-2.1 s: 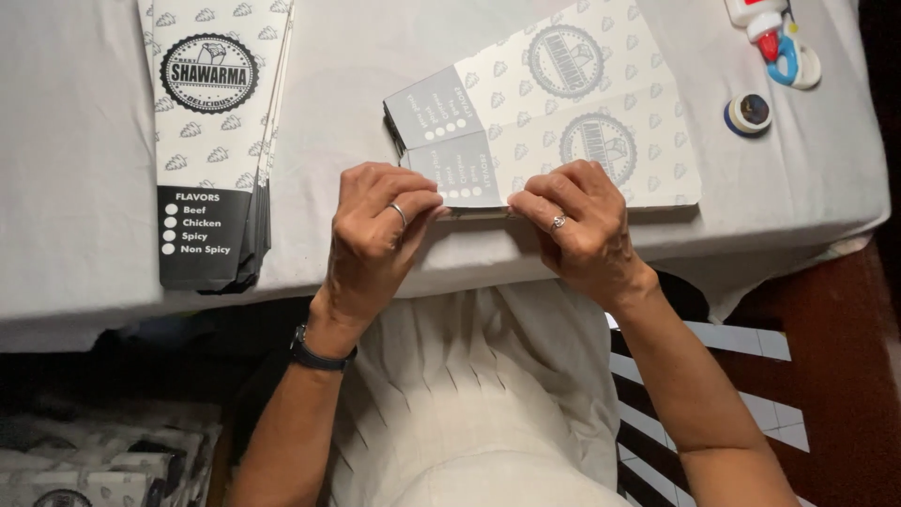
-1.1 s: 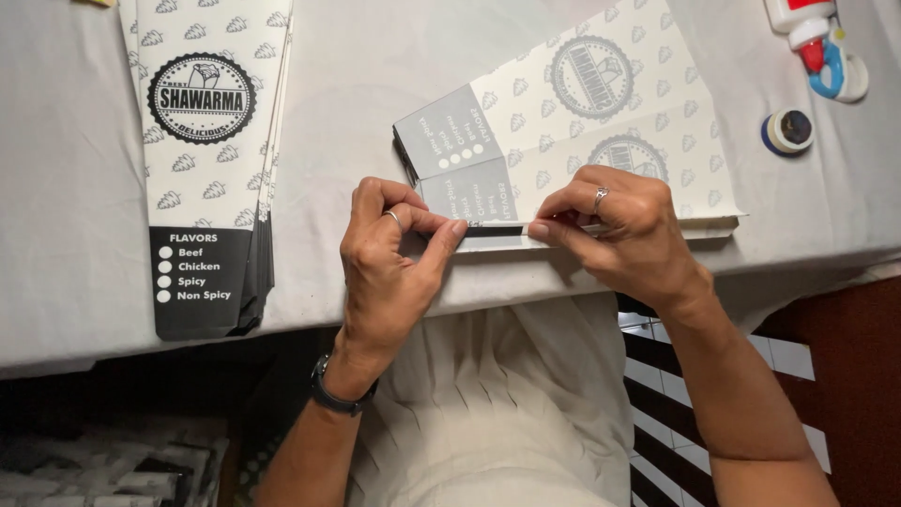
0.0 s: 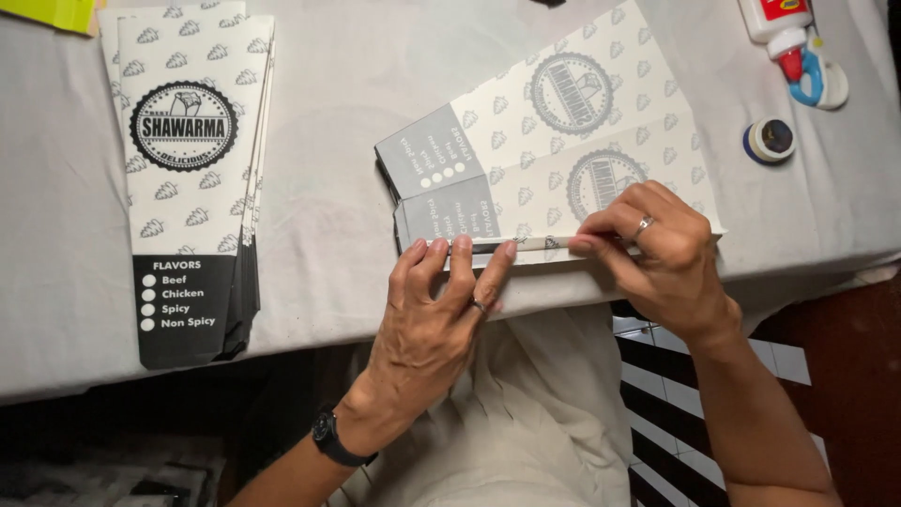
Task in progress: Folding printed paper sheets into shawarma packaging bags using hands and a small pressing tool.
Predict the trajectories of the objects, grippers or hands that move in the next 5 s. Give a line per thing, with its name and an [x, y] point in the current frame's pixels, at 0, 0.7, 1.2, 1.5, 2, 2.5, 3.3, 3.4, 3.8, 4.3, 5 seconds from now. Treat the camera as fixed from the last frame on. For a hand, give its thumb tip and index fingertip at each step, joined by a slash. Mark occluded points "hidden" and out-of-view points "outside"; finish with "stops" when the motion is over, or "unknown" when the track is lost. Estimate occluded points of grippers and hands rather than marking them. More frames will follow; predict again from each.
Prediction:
small round jar with dark blue lid: [769, 141] [769, 141] [769, 141] [769, 141] [769, 141] [769, 141] [621, 246] [598, 245] [679, 234] [691, 240] [569, 243]
left hand: [497, 300]/[511, 248] [541, 317]/[526, 241] [513, 299]/[542, 244] [442, 263]/[551, 242] [498, 274]/[545, 238] [522, 280]/[540, 239] [490, 276]/[542, 241] [474, 269]/[542, 239] [457, 271]/[542, 239] stops
right hand: [573, 232]/[582, 236] [570, 231]/[596, 230] [612, 231]/[627, 230] [604, 232]/[620, 229] [627, 229]/[653, 232] [662, 217]/[701, 209] [615, 264]/[633, 230] [593, 266]/[605, 233] [650, 250]/[666, 225] [658, 250]/[684, 226] [560, 260]/[571, 230]

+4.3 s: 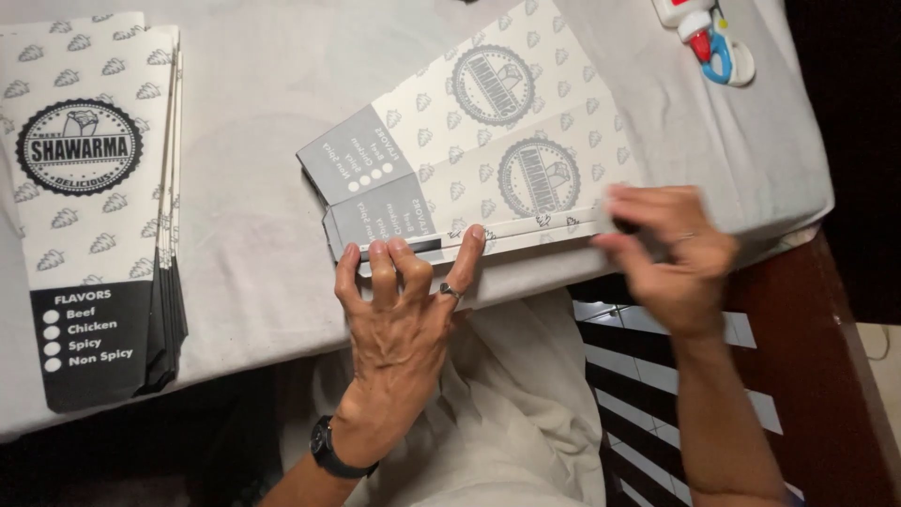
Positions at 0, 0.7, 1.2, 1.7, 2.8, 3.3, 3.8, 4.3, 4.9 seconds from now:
small round jar with dark blue lid: [619, 218] [501, 232] [486, 240] [436, 250] [474, 256] [305, 247] [284, 252] [287, 265] [267, 262]
printed shawarma paper sheet: [496, 144] [489, 139] [491, 139] [482, 144] stops
left hand: [391, 268]/[473, 229] [395, 271]/[471, 224] [429, 275]/[457, 233] [449, 282]/[410, 241] [490, 257]/[478, 235] [349, 250]/[338, 228] [336, 252]/[323, 237] [310, 258]/[298, 244] [378, 247]/[375, 258]
right hand: [589, 231]/[609, 204] [494, 250]/[498, 217] [481, 267]/[478, 233] [425, 280]/[417, 238] [489, 250]/[489, 235] [488, 243]/[484, 230] [488, 243]/[483, 229] [490, 250]/[488, 232] [492, 234]/[493, 229]

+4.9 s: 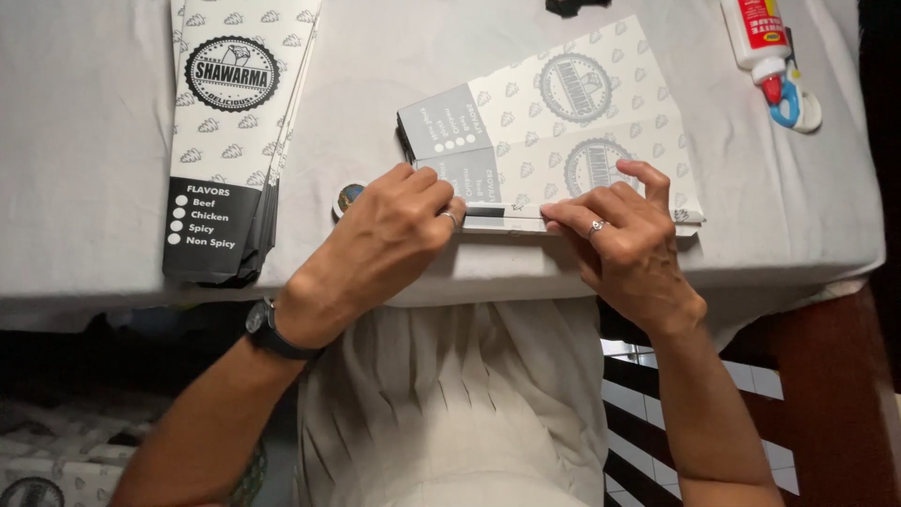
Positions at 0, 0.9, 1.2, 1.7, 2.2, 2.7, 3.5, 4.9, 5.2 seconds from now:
printed shawarma paper sheet: [556, 138] [528, 130] [572, 39] [532, 122] [539, 151] [534, 151] [545, 156] [555, 158] [553, 152]
left hand: [447, 209]/[442, 218] [509, 251]/[500, 221] [510, 255]/[495, 219] [519, 231]/[493, 182] [524, 238]/[495, 188] [516, 238]/[493, 192] [466, 174]/[466, 173] [468, 172]/[470, 178] [484, 182]/[479, 188]
right hand: [550, 217]/[552, 212] [608, 172]/[605, 170] [625, 153]/[609, 164] [521, 178]/[526, 172] [522, 59]/[528, 59] [506, 184]/[517, 170] [510, 183]/[514, 188] [622, 207]/[628, 210] [629, 209]/[630, 212]

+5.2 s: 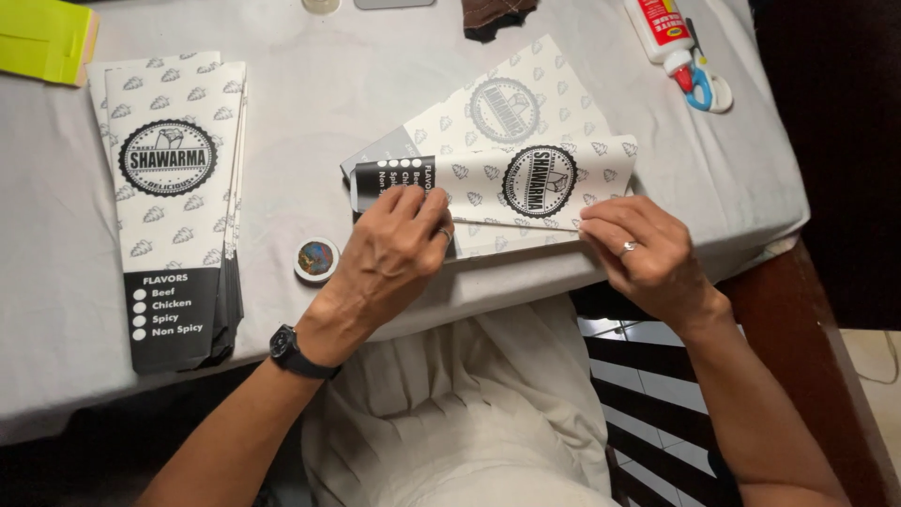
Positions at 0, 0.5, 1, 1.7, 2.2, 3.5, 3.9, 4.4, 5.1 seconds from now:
small round jar with dark blue lid: [315, 259] [315, 259] [315, 259] [315, 259] [446, 180] [369, 186] [664, 153] [652, 187] [652, 187]
left hand: [441, 221]/[438, 227] [445, 229]/[453, 237] [464, 230]/[459, 251] [486, 207]/[412, 220] [467, 277]/[484, 242] [465, 272]/[491, 229] [449, 268]/[497, 214] [428, 230]/[455, 224] [397, 209]/[397, 239]
right hand: [579, 223]/[580, 227] [611, 229]/[572, 221] [623, 242]/[554, 228] [381, 280]/[342, 254] [439, 196]/[425, 183] [380, 196]/[352, 185] [650, 164]/[650, 143] [586, 249]/[575, 235] [611, 226]/[586, 226]

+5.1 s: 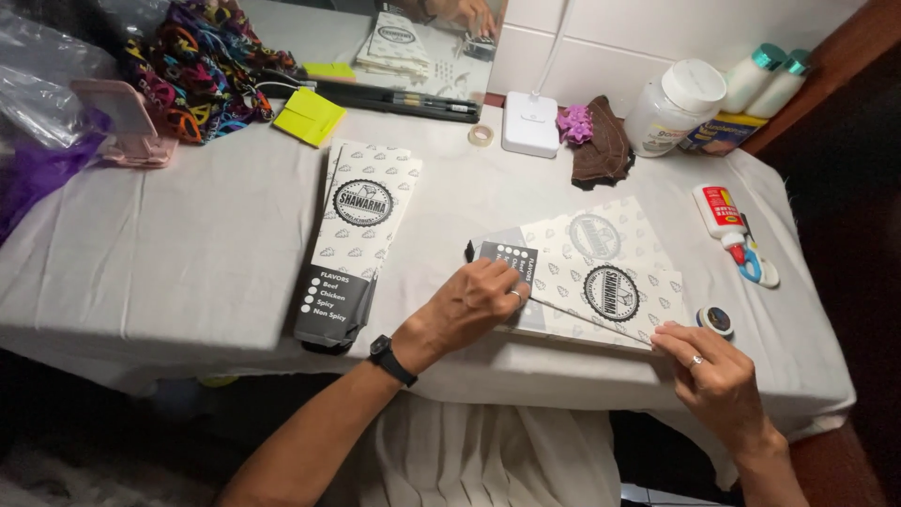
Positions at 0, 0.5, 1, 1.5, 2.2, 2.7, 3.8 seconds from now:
small round jar with dark blue lid: [715, 323] [715, 323] [712, 316] [593, 262] [640, 256] [482, 258] [713, 303]
left hand: [508, 280]/[501, 303] [573, 358]/[572, 302] [579, 373]/[572, 306] [593, 358]/[586, 304] [589, 380]/[589, 306] [562, 378]/[586, 320] [577, 307]/[586, 308]
right hand: [677, 342]/[657, 335] [673, 342]/[670, 331] [707, 329]/[720, 316] [585, 280]/[581, 259] [627, 270]/[623, 255] [495, 269]/[483, 254] [708, 304]/[709, 288]

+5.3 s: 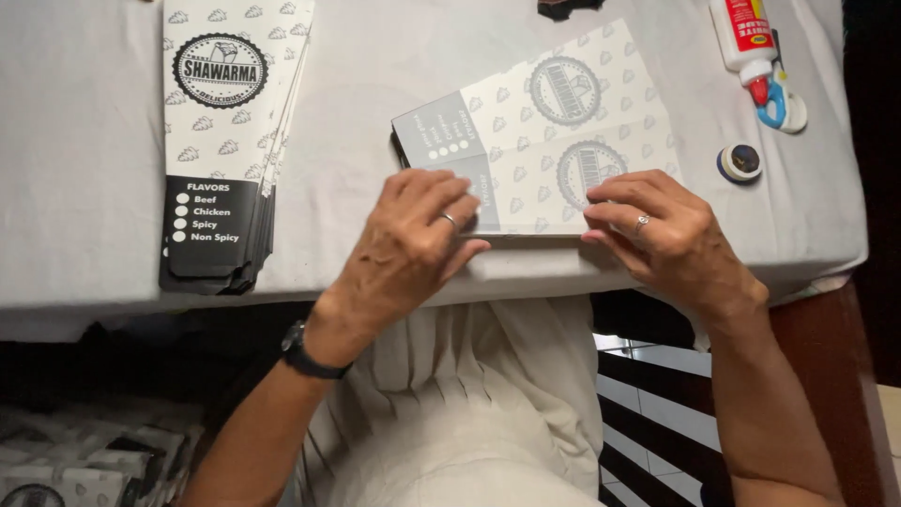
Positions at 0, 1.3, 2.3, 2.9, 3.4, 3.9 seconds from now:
stack of printed shawarma paper sheets: [549, 141] [546, 150] [547, 144] [558, 142] [589, 158] [326, 162]
left hand: [485, 243]/[472, 199] [500, 220]/[469, 224] [458, 187]/[388, 130] [461, 185]/[394, 132] [466, 201]/[404, 142] [145, 279]/[61, 197]
right hand: [582, 233]/[590, 214] [602, 203]/[604, 214] [638, 160]/[682, 149] [654, 140]/[659, 137] unknown

